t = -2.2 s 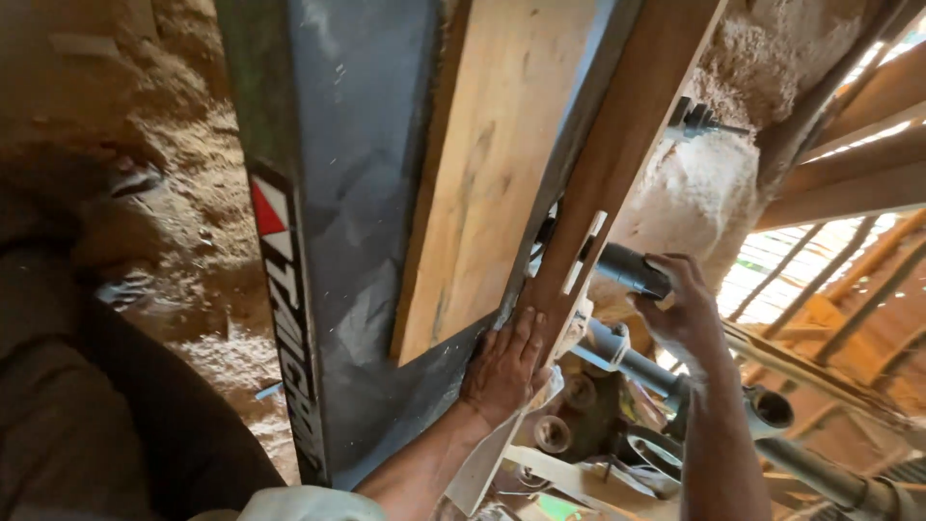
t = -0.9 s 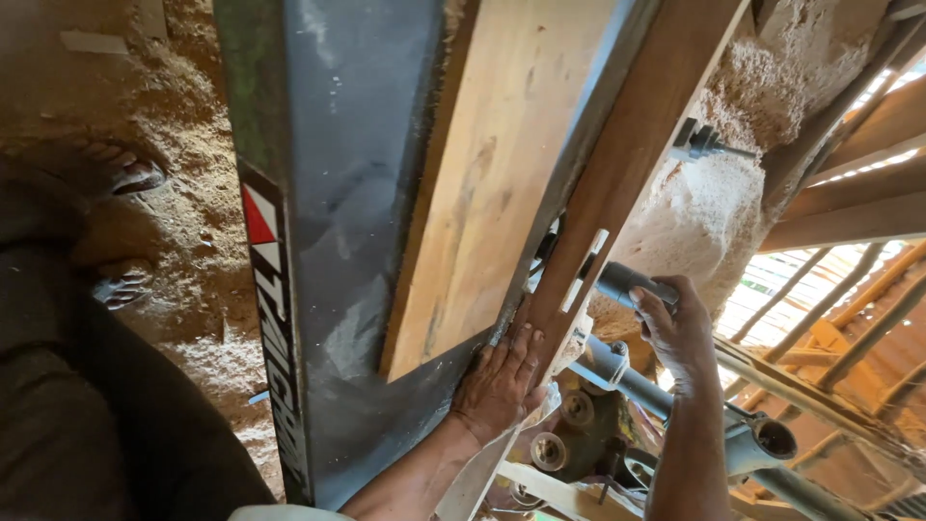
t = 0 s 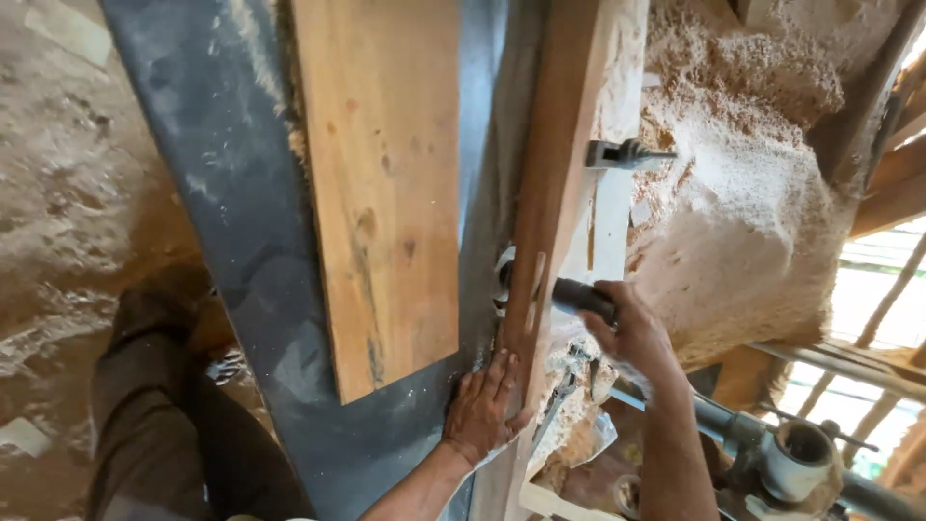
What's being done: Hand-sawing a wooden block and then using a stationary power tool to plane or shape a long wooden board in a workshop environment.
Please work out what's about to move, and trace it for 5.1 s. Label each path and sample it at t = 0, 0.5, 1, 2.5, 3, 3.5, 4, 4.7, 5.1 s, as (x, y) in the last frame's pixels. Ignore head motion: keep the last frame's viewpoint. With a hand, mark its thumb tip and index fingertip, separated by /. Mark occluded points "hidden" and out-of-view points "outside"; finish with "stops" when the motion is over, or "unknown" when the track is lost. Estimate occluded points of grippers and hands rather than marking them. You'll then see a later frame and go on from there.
long wooden board: (538, 253) (528, 302) (509, 290) stops
small flat wooden block: hidden hidden (503, 476) (503, 492) (476, 488) (491, 502) (482, 478) (493, 509) (559, 502)
left hand: (531, 408)/(514, 357) (531, 413)/(517, 363) (523, 435)/(523, 385) (549, 507)/(550, 500) (547, 508)/(555, 508) outside (532, 486)/(533, 480) outside (587, 514)/(575, 506)
right hand: (586, 314)/(597, 289) (596, 423)/(633, 410) outside (489, 506)/(481, 510) (450, 484)/(444, 488) (477, 497)/(472, 493) (470, 492)/(463, 496) (460, 506)/(447, 503) (494, 503)/(481, 505)

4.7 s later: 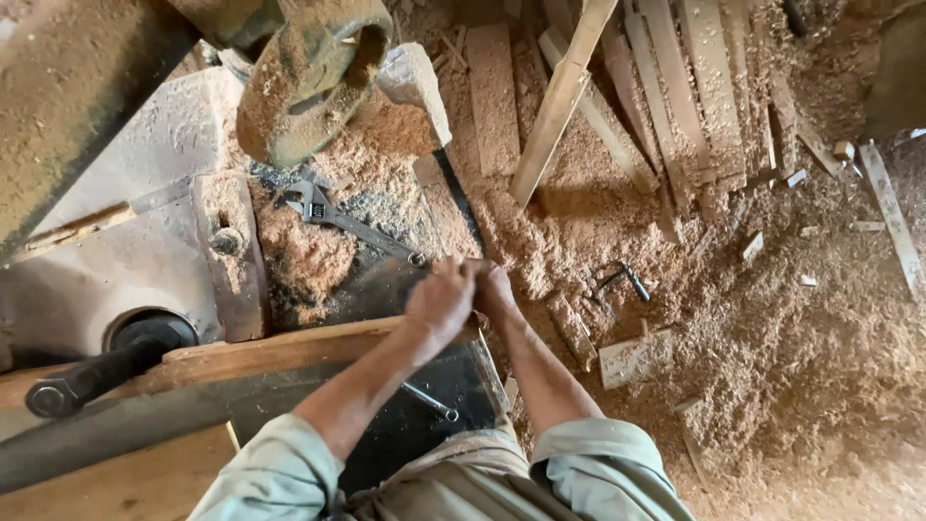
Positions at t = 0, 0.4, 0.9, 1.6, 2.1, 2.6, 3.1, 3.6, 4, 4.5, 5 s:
small flat wooden block: (460, 269) (394, 272) (378, 389) outside outside outside outside outside outside outside outside
left hand: (463, 290)/(466, 278) (379, 275)/(381, 275) (355, 393)/(359, 382) outside outside outside outside outside outside outside outside
right hand: (471, 281)/(471, 287) (439, 286)/(455, 281) (384, 401)/(379, 382) (282, 510)/(280, 511) outside outside outside outside outside outside outside

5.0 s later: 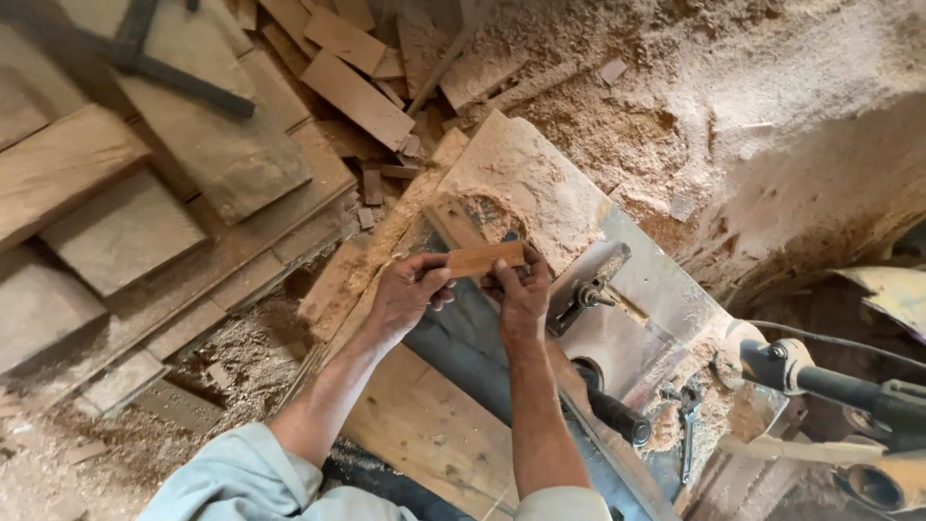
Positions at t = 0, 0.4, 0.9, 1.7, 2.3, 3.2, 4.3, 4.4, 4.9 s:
small flat wooden block: (485, 259) (458, 260) (443, 269) (488, 232) (522, 166) (474, 188) (462, 188) stops
left hand: (450, 271)/(451, 259) (435, 265)/(435, 258) (430, 281)/(429, 258) (442, 248)/(443, 231) (442, 187)/(426, 211) stops
right hand: (501, 262)/(521, 248) (481, 267)/(490, 263) (450, 286)/(452, 281) (508, 230)/(527, 212) (533, 172)/(543, 173) (483, 188)/(499, 170) (459, 196)/(478, 181) stops

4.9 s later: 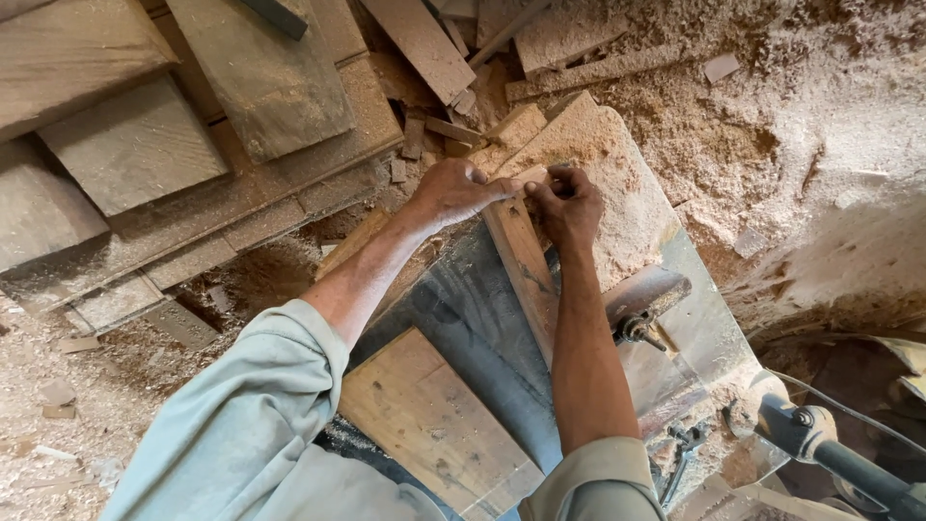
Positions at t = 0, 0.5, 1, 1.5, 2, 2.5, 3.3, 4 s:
long wooden board: (546, 333) (546, 333) (546, 333) (588, 387) (588, 399) (583, 385) (551, 358) (542, 336)
left hand: (518, 187)/(483, 193) (516, 188)/(482, 195) (524, 188)/(486, 187) (514, 210)/(485, 192) (513, 208)/(492, 190) (499, 198)/(477, 186) (455, 197)/(455, 182) (479, 188)/(476, 184)
right hand: (522, 189)/(548, 175) (526, 183)/(549, 174) (540, 199)/(569, 188) (519, 381)/(522, 377) (572, 383)/(549, 376) (577, 383)/(550, 376) (557, 255)/(567, 247) (534, 200)/(553, 173)

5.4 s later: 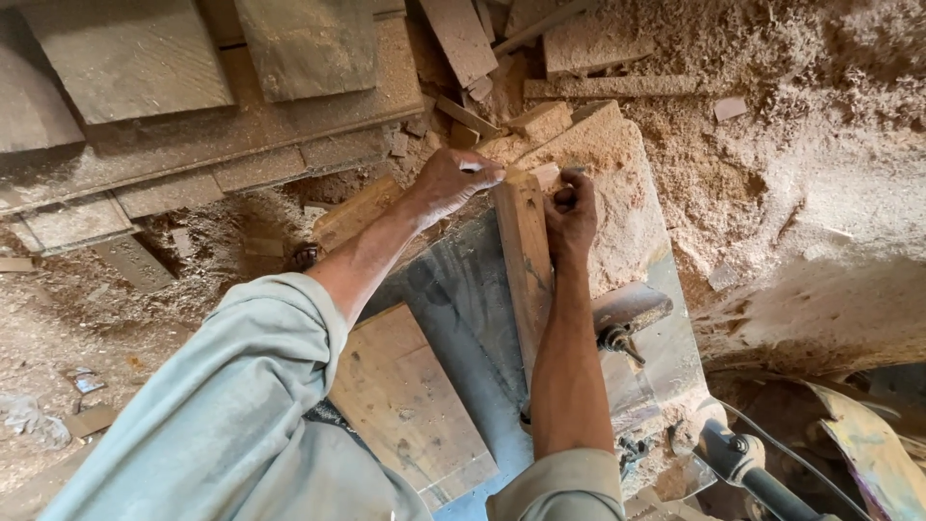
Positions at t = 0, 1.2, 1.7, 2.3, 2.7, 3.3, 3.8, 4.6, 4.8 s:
long wooden board: (532, 333) (531, 327) (542, 336) (546, 348) (545, 345) (544, 352) (559, 392) (557, 427) (554, 422)
left hand: (499, 172)/(496, 168) (490, 199)/(501, 173) (496, 192)/(503, 176) (530, 184)/(509, 167) (530, 182)/(512, 166) (533, 183)/(516, 166) (541, 281)/(545, 226) (547, 370)/(576, 378) (547, 373)/(578, 378)
right hand: (543, 197)/(562, 175) (502, 251)/(539, 220) (553, 213)/(559, 193) (544, 188)/(551, 157) (550, 180)/(554, 156) (550, 186)/(560, 154) (503, 403)/(498, 396) (537, 475)/(537, 470) outside

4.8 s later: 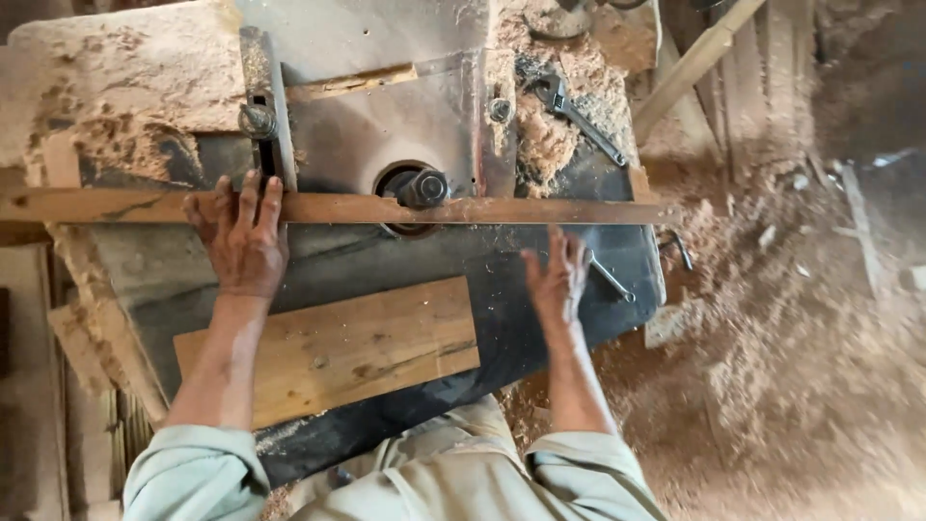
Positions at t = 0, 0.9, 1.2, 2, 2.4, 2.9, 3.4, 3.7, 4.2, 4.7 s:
left hand: (275, 208)/(274, 177) (350, 229)/(322, 178) (348, 229)/(320, 178) (350, 229)/(319, 178) (350, 228)/(319, 177) (347, 226)/(319, 183) (308, 214)/(304, 183) (306, 206)/(303, 185) (299, 210)/(294, 193) (302, 200)/(301, 186)
right hand: (522, 246)/(546, 224) (415, 219)/(435, 173) (422, 217)/(428, 195) (425, 217)/(414, 211) (419, 223)/(411, 170) (516, 236)/(517, 202) (516, 229)/(522, 201) (516, 228)/(519, 202) (516, 227)/(508, 194) (511, 230)/(514, 203)

